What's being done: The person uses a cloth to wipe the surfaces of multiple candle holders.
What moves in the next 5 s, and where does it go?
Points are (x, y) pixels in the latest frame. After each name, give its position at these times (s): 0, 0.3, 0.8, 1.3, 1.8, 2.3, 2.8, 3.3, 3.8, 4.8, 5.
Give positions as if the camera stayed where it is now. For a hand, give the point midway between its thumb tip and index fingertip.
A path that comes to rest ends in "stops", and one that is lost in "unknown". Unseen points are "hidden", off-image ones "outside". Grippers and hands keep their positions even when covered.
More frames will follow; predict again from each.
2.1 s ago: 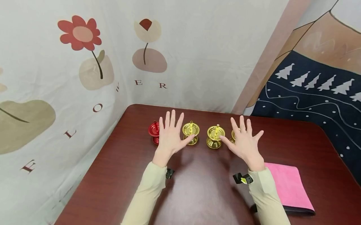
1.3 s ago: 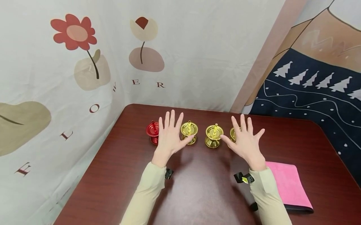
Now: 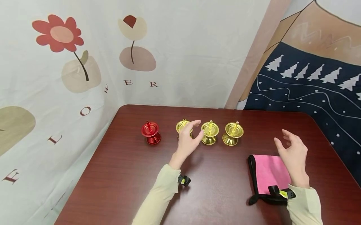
gold candle holder: (232, 133) (232, 133) (232, 133) (232, 133) (232, 133) (232, 133) (233, 131) (233, 131) (235, 134) (225, 142) (223, 143)
left hand: (197, 126) (206, 130) (219, 137) (226, 143) (226, 143) (227, 138) (228, 137) (227, 137) (228, 140) (221, 148) (219, 148)
right hand: (276, 135) (280, 141) (283, 153) (284, 161) (284, 162) (283, 161) (284, 161) (284, 163) (283, 161) (281, 155) (279, 152)

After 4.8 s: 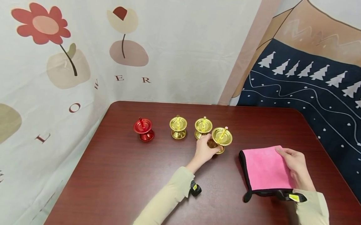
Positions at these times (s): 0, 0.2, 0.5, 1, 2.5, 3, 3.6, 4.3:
gold candle holder: (220, 140) (218, 141) (215, 140) (208, 138) (199, 133) (202, 132) (207, 132) (203, 126)
pink cloth with black trim: (267, 169) (266, 169) (264, 165) (256, 155) (221, 151) (217, 153) (225, 149) (216, 146)
left hand: (215, 144) (212, 144) (209, 144) (201, 143) (194, 139) (197, 137) (198, 138) (193, 129)
right hand: (272, 150) (270, 148) (269, 143) (258, 134) (210, 131) (213, 131) (226, 123) (213, 124)

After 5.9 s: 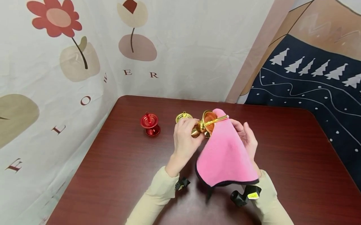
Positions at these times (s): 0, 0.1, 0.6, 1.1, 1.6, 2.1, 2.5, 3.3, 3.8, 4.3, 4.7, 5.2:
gold candle holder: (205, 125) (204, 125) (205, 126) (204, 127) (206, 126) (204, 123) (204, 127) (206, 126) (207, 125) (205, 125) (209, 131) (215, 138)
pink cloth with black trim: hidden (218, 150) (219, 144) (222, 145) (230, 135) (218, 137) (219, 140) (219, 143) (219, 150) (217, 150) (226, 140) (228, 136)
left hand: (197, 128) (196, 128) (198, 129) (196, 130) (197, 130) (196, 127) (196, 131) (198, 131) (198, 130) (197, 128) (202, 137) (206, 146)

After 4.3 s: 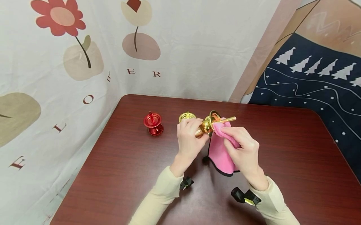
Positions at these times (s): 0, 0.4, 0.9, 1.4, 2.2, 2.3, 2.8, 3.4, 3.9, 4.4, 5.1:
gold candle holder: (209, 125) (213, 131) (219, 138) (211, 127) (215, 123) (215, 124) (221, 123) (223, 119) (223, 119) (218, 115) (219, 116)
pink cloth with black trim: (222, 151) (230, 141) (233, 137) (232, 144) (220, 150) (221, 150) (223, 149) (223, 147) (221, 146) (221, 149) (218, 149)
left hand: (201, 128) (206, 137) (210, 146) (205, 133) (207, 133) (208, 135) (212, 135) (210, 128) (209, 129) (205, 126) (204, 125)
right hand: (220, 133) (227, 129) (230, 128) (230, 128) (225, 126) (225, 126) (228, 123) (230, 122) (226, 122) (220, 130) (221, 130)

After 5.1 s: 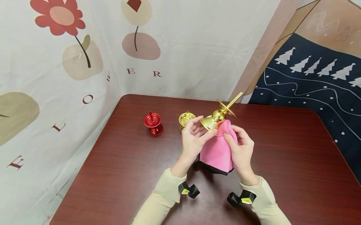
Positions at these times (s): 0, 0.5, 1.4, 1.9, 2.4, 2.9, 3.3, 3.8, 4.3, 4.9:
gold candle holder: (219, 116) (227, 122) (224, 117) (229, 120) (221, 119) (219, 118) (222, 119) (217, 116) (217, 117) (215, 121)
pink cloth with black trim: (218, 149) (220, 144) (228, 146) (224, 150) (225, 150) (218, 151) (219, 151) (223, 151) (223, 148) (225, 148)
left hand: (204, 125) (210, 129) (207, 129) (210, 132) (206, 128) (205, 127) (206, 128) (204, 126) (204, 125) (209, 128)
right hand: (221, 129) (223, 124) (213, 126) (214, 128) (217, 134) (224, 130) (223, 124) (222, 129) (229, 124) (225, 126)

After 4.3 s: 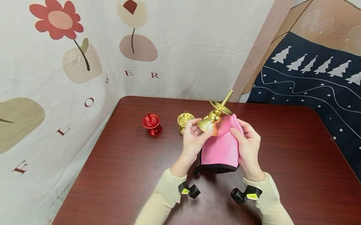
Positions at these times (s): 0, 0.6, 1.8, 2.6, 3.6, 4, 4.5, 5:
gold candle holder: (214, 116) (213, 121) (215, 117) (234, 114) (242, 123) (242, 125) (240, 128) (239, 129)
pink cloth with black trim: (221, 148) (223, 148) (240, 161) (251, 167) (257, 170) stops
left hand: (202, 125) (207, 128) (212, 121) (230, 119) (237, 128) (237, 130) (234, 132) (233, 133)
right hand: (227, 123) (223, 126) (239, 140) (253, 146) (259, 149) stops

